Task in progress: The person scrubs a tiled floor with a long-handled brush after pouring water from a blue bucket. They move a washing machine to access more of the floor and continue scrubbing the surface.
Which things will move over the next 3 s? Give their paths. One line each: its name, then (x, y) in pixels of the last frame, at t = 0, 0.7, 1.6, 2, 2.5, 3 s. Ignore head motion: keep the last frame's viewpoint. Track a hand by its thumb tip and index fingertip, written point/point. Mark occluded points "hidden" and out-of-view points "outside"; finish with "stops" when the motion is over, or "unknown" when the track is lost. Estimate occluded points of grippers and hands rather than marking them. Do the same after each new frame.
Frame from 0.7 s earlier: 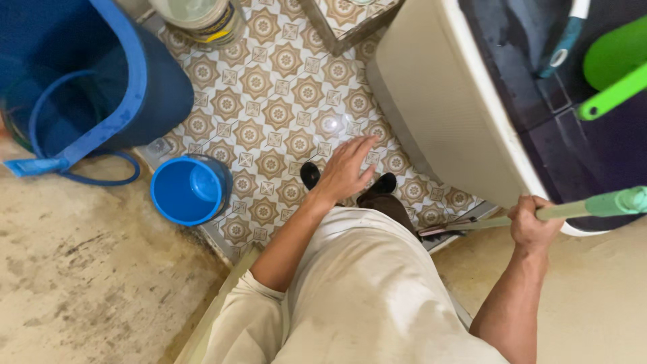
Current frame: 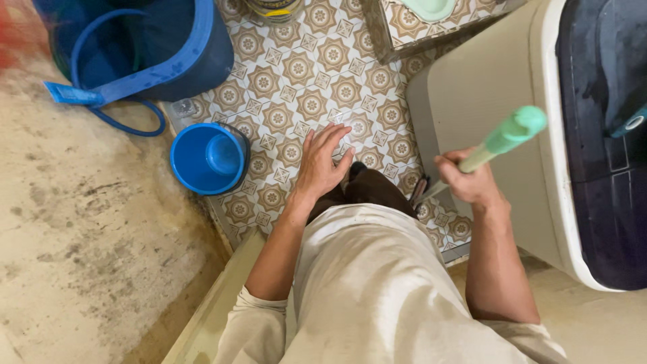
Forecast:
long-handled scrub brush with green grip: (471, 162) (357, 82) outside outside outside outside
left hand: (353, 151)/(348, 129) (276, 45)/(361, 72) outside outside outside outside
right hand: (440, 162)/(441, 172) (341, 121)/(343, 112) outside outside outside outside

